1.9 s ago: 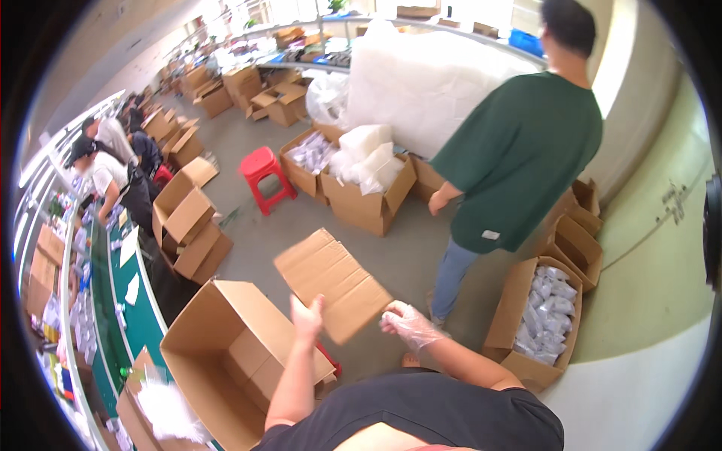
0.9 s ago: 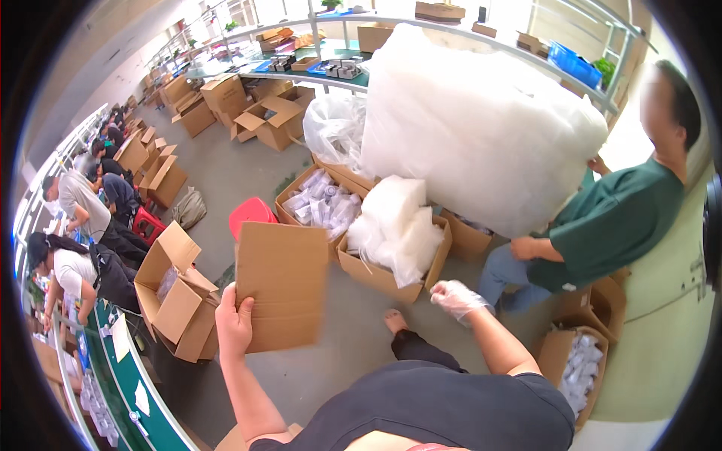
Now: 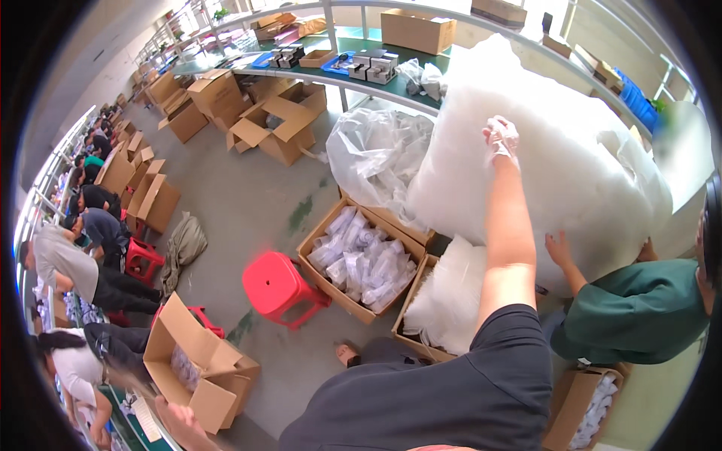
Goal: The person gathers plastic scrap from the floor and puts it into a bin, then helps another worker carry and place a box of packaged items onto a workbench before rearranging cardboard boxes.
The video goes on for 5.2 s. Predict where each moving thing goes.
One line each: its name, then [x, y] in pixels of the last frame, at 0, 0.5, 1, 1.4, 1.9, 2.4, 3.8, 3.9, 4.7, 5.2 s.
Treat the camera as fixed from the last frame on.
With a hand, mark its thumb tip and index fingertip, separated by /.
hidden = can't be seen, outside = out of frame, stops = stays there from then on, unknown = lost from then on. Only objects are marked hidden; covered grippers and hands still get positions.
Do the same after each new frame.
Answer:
flat cardboard piece: [130, 383] [167, 240] [199, 177] [196, 201] [205, 198] [195, 219] [260, 142] [246, 137] [326, 148] [404, 62]
large white sack of bubble wrap: [541, 158] [529, 162] [515, 156] [515, 157] [492, 151] [420, 120] [430, 147] [430, 147] [430, 147] [469, 136]
bundle of white bubble bags: [460, 276] [460, 276] [460, 276] [460, 276] [460, 276] [460, 276] [460, 276] [460, 276] [379, 284] [422, 281]
left hand: [169, 402]/[166, 384] [150, 237]/[159, 229] [171, 177]/[175, 176] [171, 202]/[176, 201] [180, 202]/[185, 200] [170, 225]/[173, 222] [234, 127]/[241, 127] [229, 126]/[238, 127] [305, 134]/[311, 136] [393, 58]/[393, 67]
right hand: [496, 121]/[501, 117] [464, 90]/[484, 95] [477, 90]/[483, 100] [517, 71]/[514, 73] [506, 8]/[505, 15] outside [423, 283]/[432, 288] [425, 279]/[435, 284] [368, 305]/[378, 307] [441, 320]/[440, 323]

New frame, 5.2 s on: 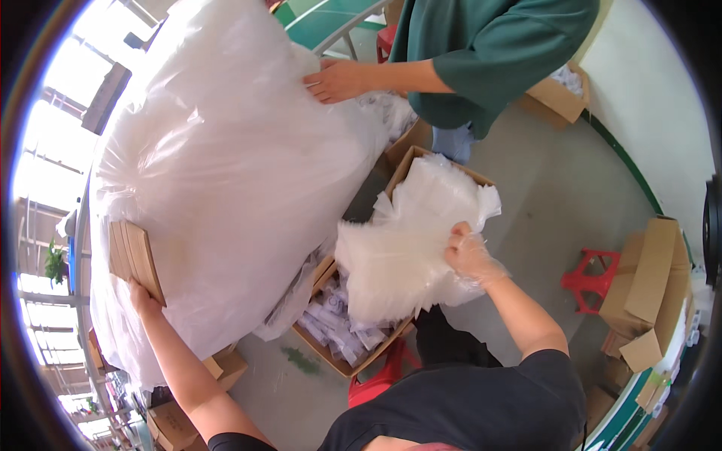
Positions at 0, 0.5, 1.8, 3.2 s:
flat cardboard piece: [135, 259] [163, 371] outside hidden
large white sack of bubble wrap: [226, 186] [201, 191] [194, 210] [199, 187]
bundle of white bubble bags: [400, 268] [412, 219] [424, 213] [424, 213]
left hand: [130, 275]/[141, 273] [153, 400]/[156, 388] outside unknown
right hand: [452, 251]/[453, 251] [451, 251]/[452, 230] [208, 192]/[190, 163] [511, 314]/[512, 303]

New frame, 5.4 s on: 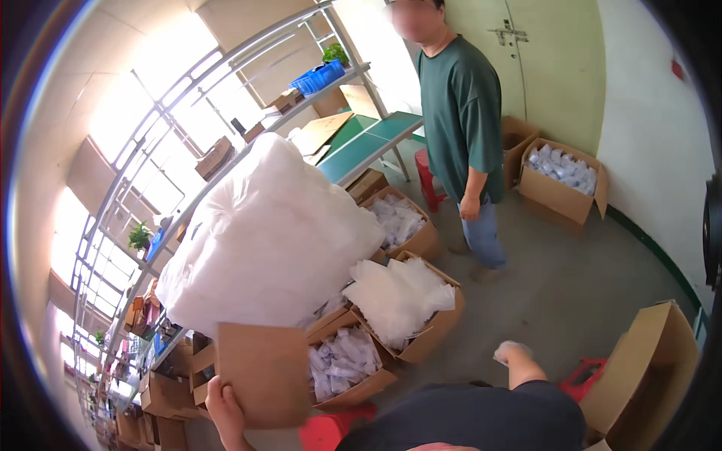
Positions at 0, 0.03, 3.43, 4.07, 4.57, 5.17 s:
flat cardboard piece: [263, 374] [256, 371] [271, 425] [259, 389] [222, 376] [210, 315]
left hand: [219, 383]/[218, 376] [218, 384]/[218, 377] [229, 446]/[229, 432] [219, 410]/[220, 405] [245, 342]/[258, 342] [234, 292]/[239, 283]
right hand: [499, 356]/[506, 353] [497, 357]/[504, 354] [515, 355]/[507, 352] [504, 351]/[500, 350] [516, 367]/[519, 366] [494, 440]/[498, 440]

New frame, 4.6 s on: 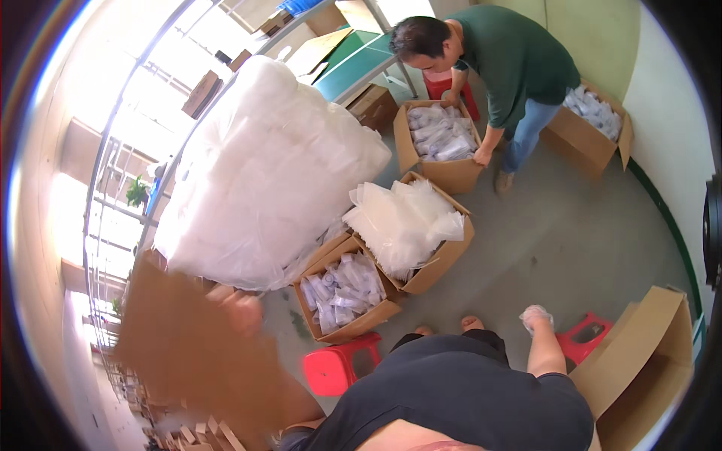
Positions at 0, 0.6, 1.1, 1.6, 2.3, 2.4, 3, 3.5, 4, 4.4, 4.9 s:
flat cardboard piece: [197, 355] [188, 279] [204, 256] [281, 264] [379, 262] [402, 261] [470, 265] [465, 301] [490, 359] [525, 332] [612, 294]
large empty cardboard box: [637, 366] [637, 366] [637, 366] [637, 366] [637, 366] [637, 366] [637, 366] [637, 366] [637, 366] [620, 447] [626, 421]
left hand: [219, 311]/[231, 311] [209, 249]/[211, 239] [224, 236]/[234, 228] [273, 253]/[282, 255] [359, 250]/[369, 256] [378, 246]/[387, 252] [454, 234]/[458, 233] [454, 269]/[457, 277] [475, 345]/[472, 338] [511, 320]/[509, 318] [609, 282]/[604, 280]
right hand: [523, 317]/[527, 317] [494, 396]/[498, 395] [485, 415]/[485, 416] [486, 393]/[489, 395] [481, 354]/[484, 357] [489, 361]/[491, 364] unknown

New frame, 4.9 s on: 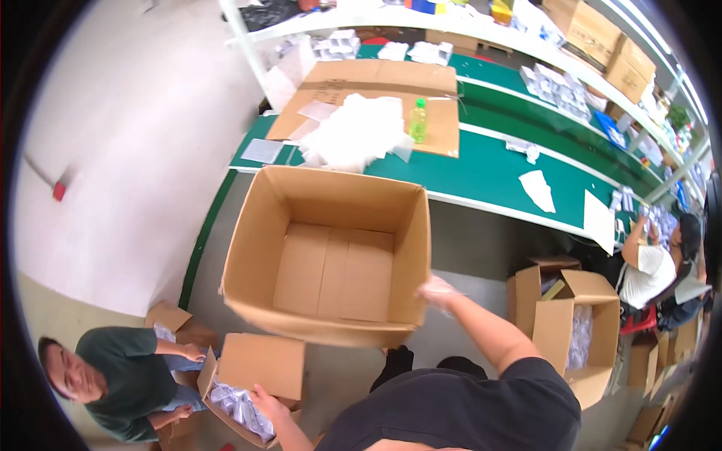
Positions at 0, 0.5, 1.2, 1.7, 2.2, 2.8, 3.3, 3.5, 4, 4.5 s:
flat cardboard piece: [262, 365] [278, 355] [283, 324] [268, 284] [288, 148] [276, 271] [273, 193] [321, 148] [304, 86] [473, 143]
large empty cardboard box: [329, 254] [443, 299] [487, 253] [446, 245] stops
tied stack of bubble bags: [355, 133] [355, 133] [355, 133] [349, 131] [342, 141] [342, 141] [342, 141] [363, 122] [347, 107] [521, 189]
loose bubble wrap pouches: [317, 112] [317, 112] [317, 112] [317, 112] [315, 94] [262, 125] [301, 72] [374, 84] [408, 69] [546, 177]
left hand: [255, 384]/[258, 381] [254, 374]/[257, 372] [256, 343]/[262, 343] [255, 312]/[259, 307] [284, 165]/[289, 160] [287, 278]/[287, 271] [267, 203]/[274, 201] [303, 167]/[309, 164] [291, 103]/[300, 98] [456, 144]/[457, 142]
right hand: [418, 294]/[418, 279] [507, 357]/[502, 351] [494, 281]/[492, 280] [382, 122]/[383, 116] [322, 109]/[327, 103] [264, 133]/[264, 134] [306, 77]/[305, 81] [386, 86]/[389, 90] [424, 98]/[423, 97] [537, 183]/[540, 180]

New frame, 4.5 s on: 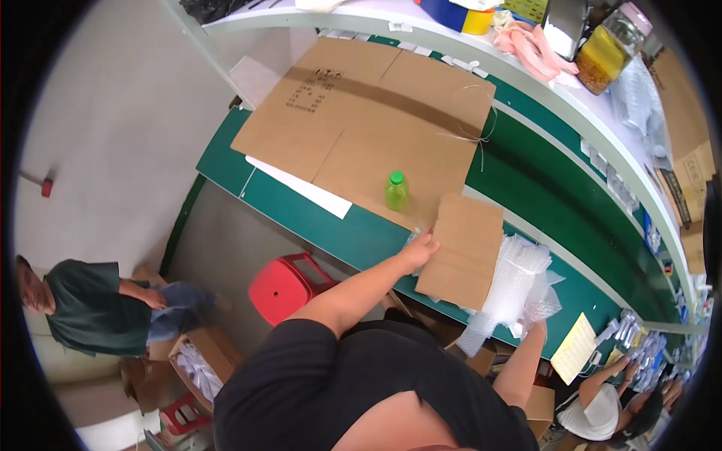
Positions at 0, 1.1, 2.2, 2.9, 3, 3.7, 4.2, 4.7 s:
flat cardboard piece: [461, 250] [458, 270] stops
tied stack of bubble bags: [513, 284] [478, 296] stops
green plastic bottle: [396, 191] [407, 193] hidden hidden hidden hidden [294, 337] [294, 337]
cardboard box of bagged items: [203, 368] [203, 368] [203, 368] [208, 374] [222, 354] [219, 365] [202, 374] [197, 392]
left hand: [440, 243]/[445, 234] [301, 377]/[301, 377] [268, 445]/[272, 445] [210, 415]/[212, 417] [214, 408]/[217, 410] [234, 405]/[238, 405] [223, 418]/[227, 420] [222, 441]/[228, 441]
right hand: [529, 299]/[535, 293] [406, 174]/[414, 164] [263, 327]/[258, 323] [249, 369]/[253, 363] [253, 374]/[256, 368] [244, 377]/[247, 376] [214, 395]/[219, 394] [210, 420]/[211, 415]

